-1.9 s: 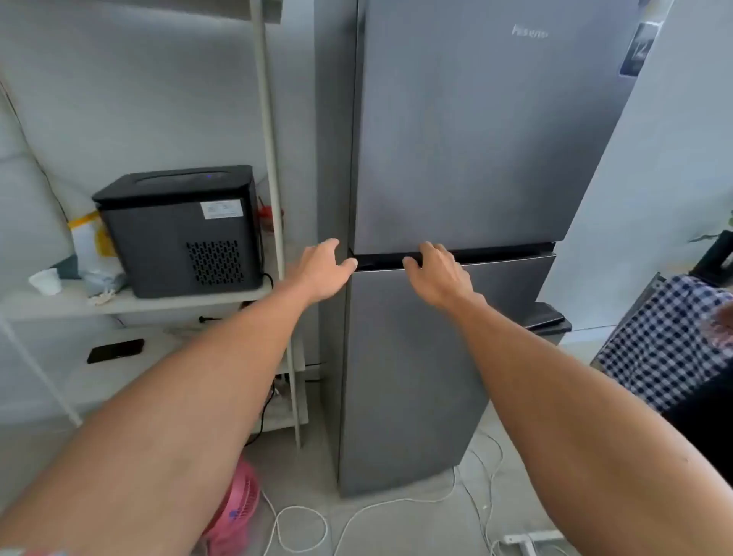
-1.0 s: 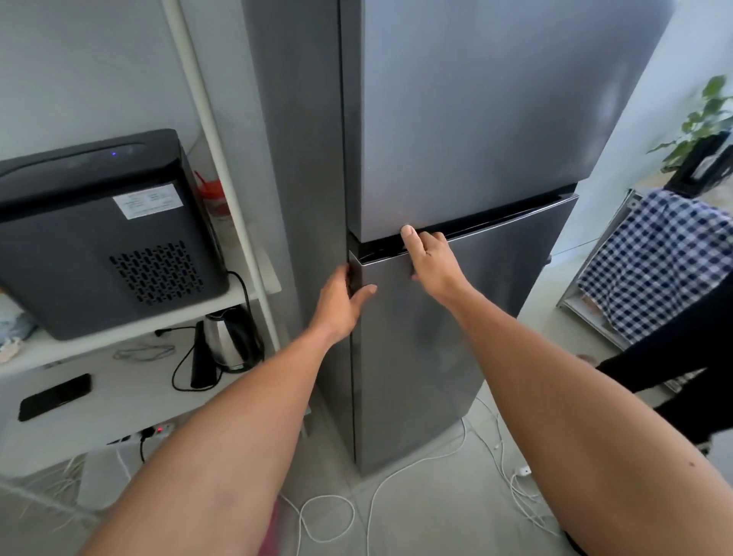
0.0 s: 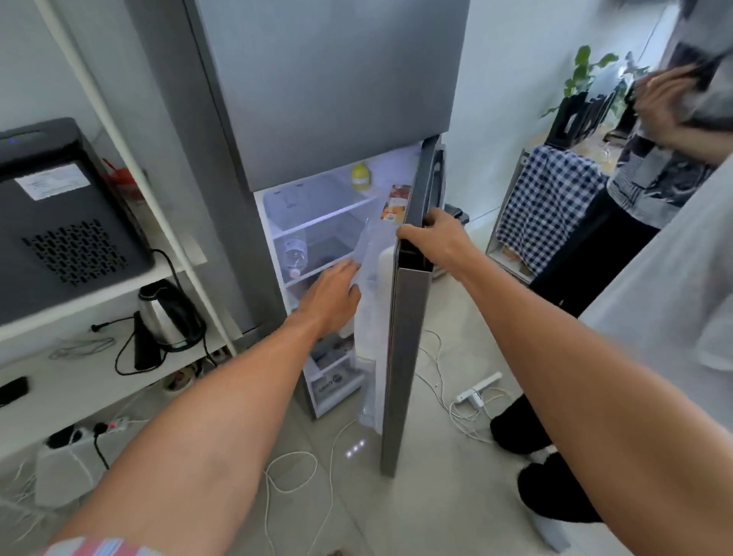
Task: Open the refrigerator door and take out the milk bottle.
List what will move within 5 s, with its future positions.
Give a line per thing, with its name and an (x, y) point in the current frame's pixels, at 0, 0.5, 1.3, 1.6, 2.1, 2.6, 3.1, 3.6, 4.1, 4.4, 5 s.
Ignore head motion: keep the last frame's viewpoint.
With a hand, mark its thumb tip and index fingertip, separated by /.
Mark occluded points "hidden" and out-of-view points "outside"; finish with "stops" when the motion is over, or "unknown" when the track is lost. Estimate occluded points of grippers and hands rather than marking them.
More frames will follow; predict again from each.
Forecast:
grey lower refrigerator door: (407, 310) (458, 289) (462, 281) (461, 275) (468, 277) (472, 289) (448, 306) (385, 309) (364, 297) (362, 286) (363, 284)
white plastic milk bottle: hidden (444, 335) (444, 335) (480, 324) (463, 325) (449, 326) (384, 322) (279, 299) (231, 279) (225, 272) (231, 267)
blue bottle cap: hidden (481, 278) (481, 278) (495, 270) (457, 277) (474, 268) (395, 262) (245, 234) (190, 211) (189, 203) (196, 197)
left hand: (354, 284)/(360, 263) (449, 294)/(456, 287) (469, 306)/(467, 319) (473, 301)/(486, 324) (437, 288)/(446, 311) (422, 276)/(439, 315) (363, 265)/(371, 281) (260, 244)/(268, 271) (202, 236)/(206, 261) (193, 230)/(196, 255) (202, 222)/(201, 251)
right hand: (398, 227)/(417, 228) (532, 234)/(536, 253) (584, 228)/(588, 230) (577, 231)/(587, 231) (579, 230)/(588, 231) (583, 230)/(582, 236) (512, 255)/(518, 255) (358, 251)/(380, 231) (293, 237)/(295, 220) (291, 233)/(278, 202) (290, 243)/(293, 248)

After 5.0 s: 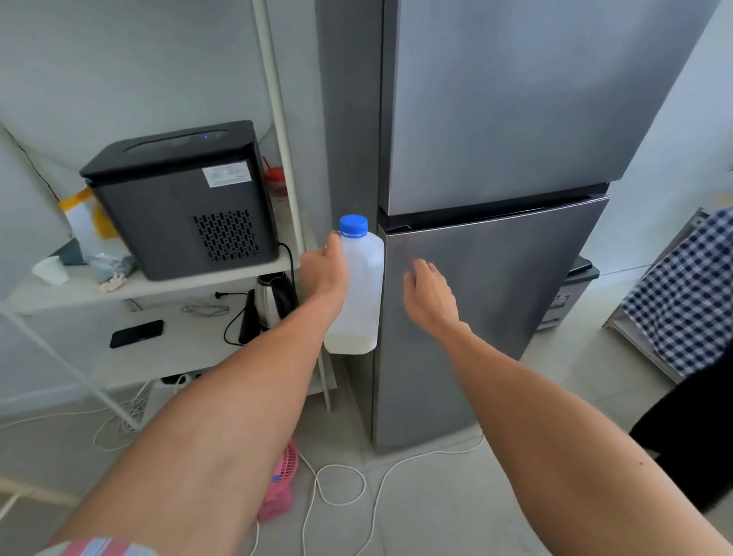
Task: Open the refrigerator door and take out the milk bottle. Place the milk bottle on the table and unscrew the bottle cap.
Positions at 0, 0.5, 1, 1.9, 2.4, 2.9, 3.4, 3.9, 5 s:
white plastic milk bottle: (355, 290) (388, 302) (526, 378) hidden hidden hidden hidden hidden hidden
blue bottle cap: (353, 225) (394, 229) (562, 296) hidden hidden hidden hidden hidden hidden
left hand: (339, 239)/(332, 267) (375, 239)/(370, 273) (534, 303)/(512, 336) unknown
right hand: (413, 274)/(413, 279) (418, 309)/(393, 324) (568, 396)/(529, 403) unknown

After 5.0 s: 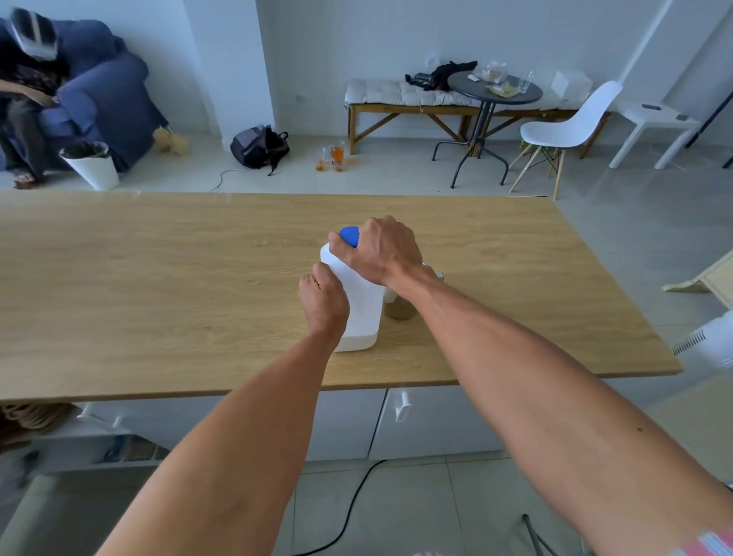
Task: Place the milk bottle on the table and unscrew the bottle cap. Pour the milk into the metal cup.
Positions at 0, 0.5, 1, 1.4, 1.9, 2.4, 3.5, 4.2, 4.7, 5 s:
white plastic milk bottle: (356, 296) (357, 297) (359, 296) (358, 296) (358, 292) (359, 293) (349, 295) (354, 314) (350, 307) (347, 303)
blue bottle cap: (350, 236) (349, 239) (358, 220) (412, 285) (402, 335) stops
left hand: (321, 278)/(327, 289) (320, 272)/(329, 290) (321, 273)/(331, 293) (323, 274)/(331, 292) (322, 276)/(328, 290) (323, 276)/(329, 291) (336, 236)/(332, 261) (365, 253)/(361, 276) (368, 255)/(362, 273) (370, 255)/(366, 268)
right hand: (334, 233)/(375, 253) (351, 250)/(357, 241) (348, 227)/(362, 223) (399, 294)/(413, 276) (392, 342)/(401, 329) (443, 274)/(441, 261) (421, 304)/(413, 305) (423, 303)/(415, 300) stops

